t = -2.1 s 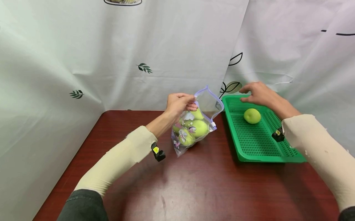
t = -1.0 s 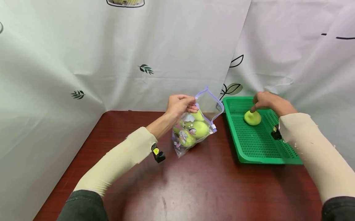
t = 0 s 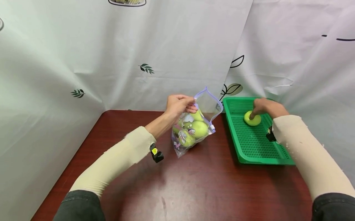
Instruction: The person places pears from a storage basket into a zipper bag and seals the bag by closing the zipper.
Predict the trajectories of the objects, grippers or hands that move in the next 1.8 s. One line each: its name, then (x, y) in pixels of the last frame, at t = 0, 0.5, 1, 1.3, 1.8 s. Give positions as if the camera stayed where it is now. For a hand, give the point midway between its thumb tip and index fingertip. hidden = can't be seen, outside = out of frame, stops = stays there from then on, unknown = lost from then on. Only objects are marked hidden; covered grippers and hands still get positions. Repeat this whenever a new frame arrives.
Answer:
round green pear: (252, 118) (252, 119) (251, 116) (250, 107) (239, 89)
right hand: (254, 117) (253, 117) (253, 113) (252, 105) (242, 86)

